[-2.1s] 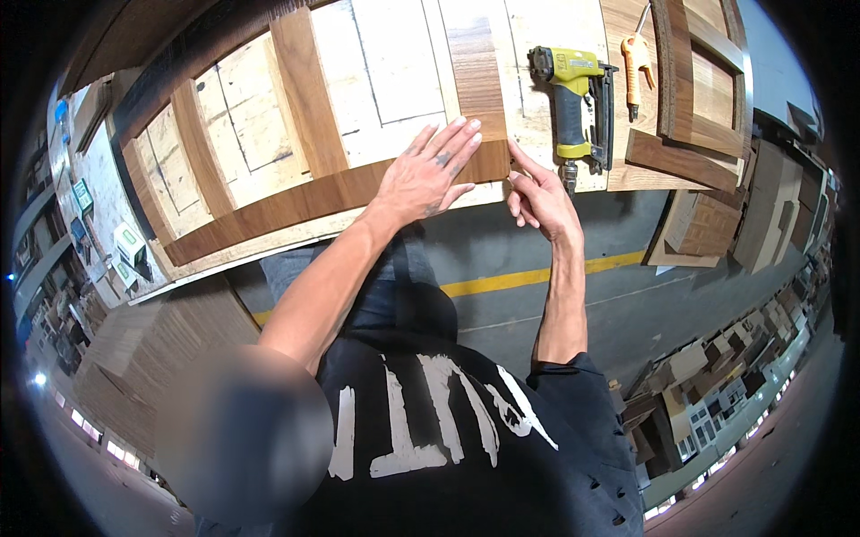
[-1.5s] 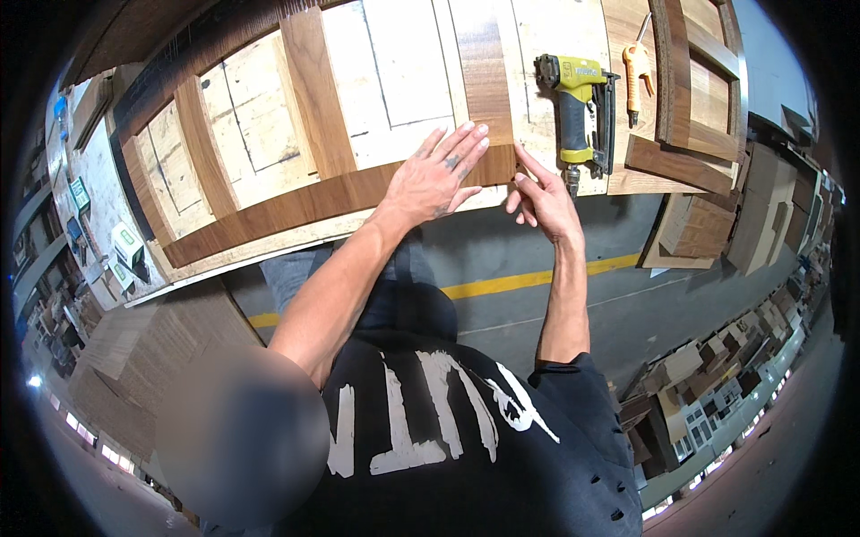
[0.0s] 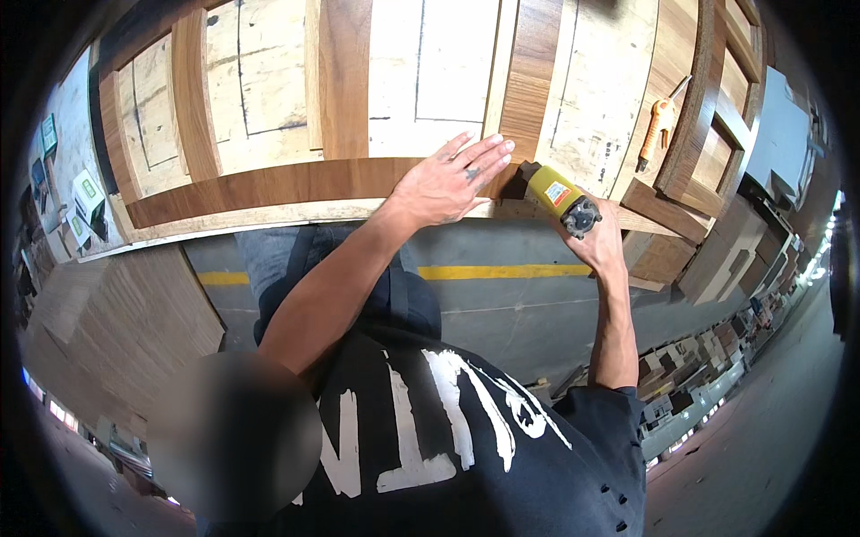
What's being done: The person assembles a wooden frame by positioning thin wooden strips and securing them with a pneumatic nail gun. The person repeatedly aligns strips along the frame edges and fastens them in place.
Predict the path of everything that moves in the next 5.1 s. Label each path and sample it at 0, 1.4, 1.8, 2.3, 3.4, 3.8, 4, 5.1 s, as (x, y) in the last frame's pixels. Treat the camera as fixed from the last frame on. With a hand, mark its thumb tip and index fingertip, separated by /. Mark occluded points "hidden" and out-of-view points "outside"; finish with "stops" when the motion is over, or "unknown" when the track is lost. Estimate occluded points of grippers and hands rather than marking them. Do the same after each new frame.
yellow pneumatic nail gun: (560, 197) (546, 191) (527, 216) (429, 154) (408, 185) (394, 184) (393, 182) (244, 180)
left hand: (485, 202)/(505, 157) (483, 198)/(501, 149) (366, 195)/(360, 134) (363, 196)/(359, 140) unknown
right hand: (558, 217)/(562, 197) (548, 213)/(553, 192) (519, 232)/(529, 211) (421, 181)/(443, 168) (403, 208)/(419, 191) (395, 208)/(403, 187) (393, 208)/(401, 183) (254, 204)/(261, 172)

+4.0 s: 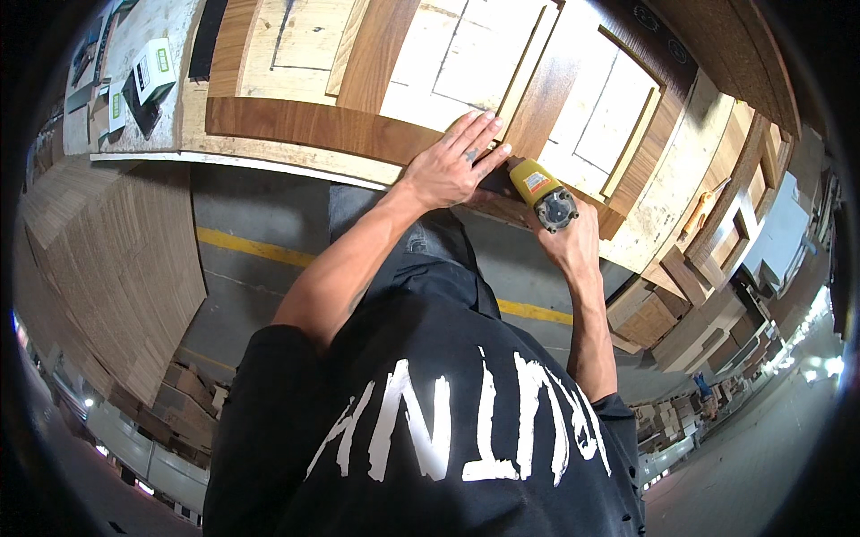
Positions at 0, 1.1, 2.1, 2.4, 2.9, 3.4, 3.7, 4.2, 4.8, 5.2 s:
yellow pneumatic nail gun: (543, 195) (410, 132) (415, 147) (419, 146) (404, 132) (402, 132) (403, 129) (459, 199) (239, 230) (212, 470)
left hand: (475, 175)/(508, 144) (347, 161)/(356, 107) (355, 163)/(362, 105) (355, 161)/(360, 104) (340, 133)/(358, 100) (332, 125)/(359, 99) (339, 128)/(360, 97) (360, 155)/(357, 95) (239, 217)/(262, 113) (150, 337)/(140, 233)
right hand: (534, 215)/(543, 198) (415, 160)/(426, 133) (408, 176)/(416, 151) (411, 176)/(423, 149) (401, 165)/(405, 136) (398, 164)/(408, 137) (410, 165)/(419, 137) (428, 211)/(449, 199) (247, 291)/(249, 113) outside/(183, 428)

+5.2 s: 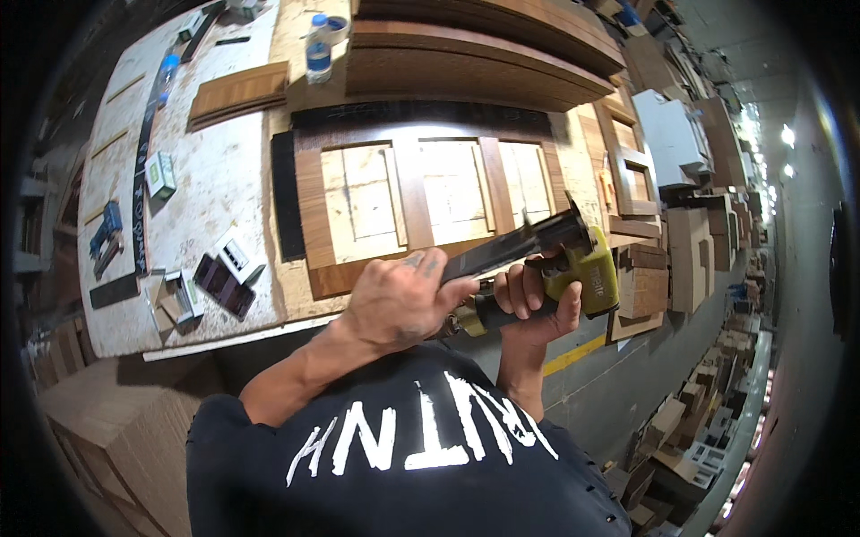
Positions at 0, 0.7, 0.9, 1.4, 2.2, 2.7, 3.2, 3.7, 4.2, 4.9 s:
yellow pneumatic nail gun: (551, 262) (575, 309) (554, 300) (488, 273) (545, 260) (461, 286) (381, 260) (361, 265) stops
left hand: (476, 299)/(433, 275) (463, 378)/(438, 323) (300, 313)/(379, 255) (294, 247)/(310, 243) (335, 268)/(320, 244) (342, 300)/(323, 264) (344, 296)/(317, 263) (344, 295)/(327, 264) (343, 292)/(310, 266) (343, 291)/(314, 266)
right hand: (584, 288)/(544, 239) (623, 346)/(610, 304) (604, 325)/(580, 293) (487, 297)/(473, 294) (574, 289)/(533, 257) (445, 303)/(454, 292) (375, 277)/(386, 266) (360, 279)/(364, 267) stops

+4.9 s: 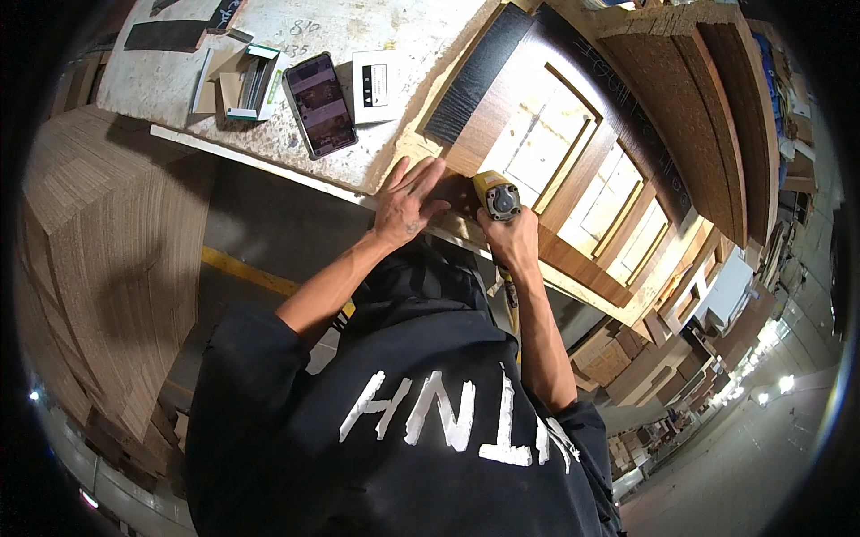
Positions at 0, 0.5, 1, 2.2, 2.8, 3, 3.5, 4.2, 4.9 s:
yellow pneumatic nail gun: (497, 197) (501, 198) (504, 198) (490, 204) (487, 201) (482, 198) (477, 193) (596, 315) (567, 347)
left hand: (445, 203)/(441, 159) (446, 204)/(434, 153) (447, 203)/(430, 149) (446, 201)/(429, 151) (448, 201)/(430, 152) (450, 203)/(432, 154) (449, 204)/(436, 156) (438, 181)/(433, 148) (439, 219)/(452, 173)
right hand: (481, 209)/(492, 203) (486, 213)/(495, 207) (490, 211)/(498, 211) (479, 216)/(492, 203) (482, 218)/(493, 209) (478, 214)/(488, 205) (475, 213)/(483, 198) (575, 302)/(581, 291) (549, 330)/(549, 333)

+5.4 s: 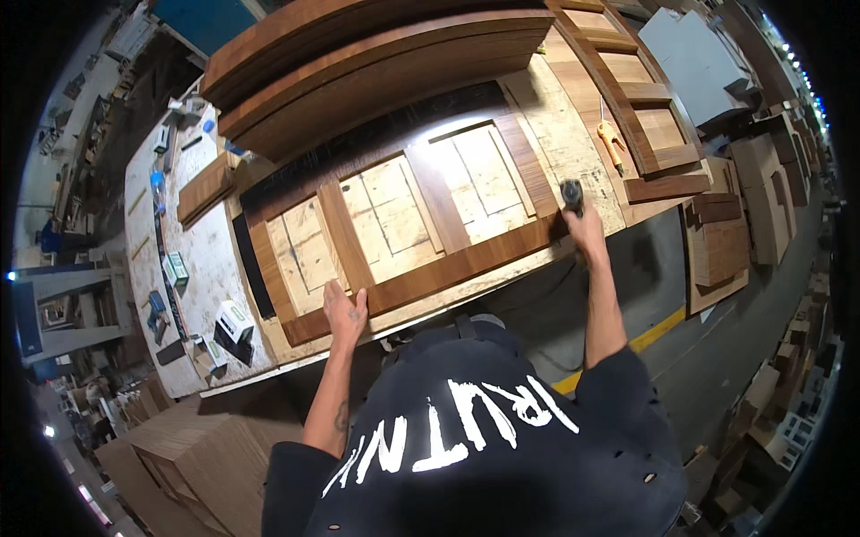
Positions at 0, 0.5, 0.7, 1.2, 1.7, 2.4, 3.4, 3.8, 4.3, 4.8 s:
yellow pneumatic nail gun: (572, 200) (597, 182) (597, 182) (597, 182) (597, 182) (597, 182) (597, 182) (597, 182) (589, 176) (563, 107)
three-opening wooden frame: (388, 216) (395, 209) (393, 205) (367, 173) (384, 190) (401, 225) (401, 211) (391, 215) (405, 241) (405, 241)
left hand: (366, 290)/(335, 277) (364, 234)/(338, 235) (357, 233)/(336, 237) (267, 191)/(283, 195) (265, 254)/(294, 225) (355, 312)/(383, 311) (458, 228)/(429, 214) (439, 166)/(405, 159) (426, 150)/(388, 161) (431, 148)/(393, 156)
right hand: (571, 212)/(582, 202) (540, 175)/(551, 157) (520, 165)/(544, 155) (594, 127)/(592, 122) (592, 141)/(572, 127) (557, 183)/(550, 177) (539, 190)/(553, 176) (529, 201)/(543, 179) (580, 202)/(603, 177) (563, 122)/(569, 123)

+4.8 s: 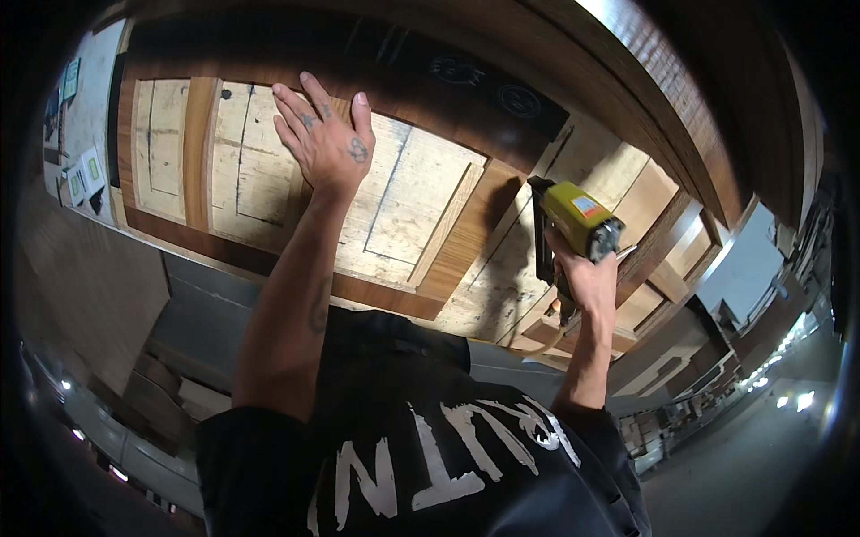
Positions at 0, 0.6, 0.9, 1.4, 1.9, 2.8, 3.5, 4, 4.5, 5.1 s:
yellow pneumatic nail gun: (572, 224) (559, 212) (559, 209) (552, 202) (503, 308) (460, 331) (460, 332) (459, 331) (446, 330) (430, 343)
right hand: (549, 239)/(558, 232) (541, 231)/(554, 228) (543, 229)/(555, 225) (534, 224)/(545, 215) (492, 327)/(498, 305) (461, 346)/(470, 331) (460, 345)/(470, 332) (458, 344)/(469, 333) (447, 342)/(456, 328) (429, 355)/(441, 334)

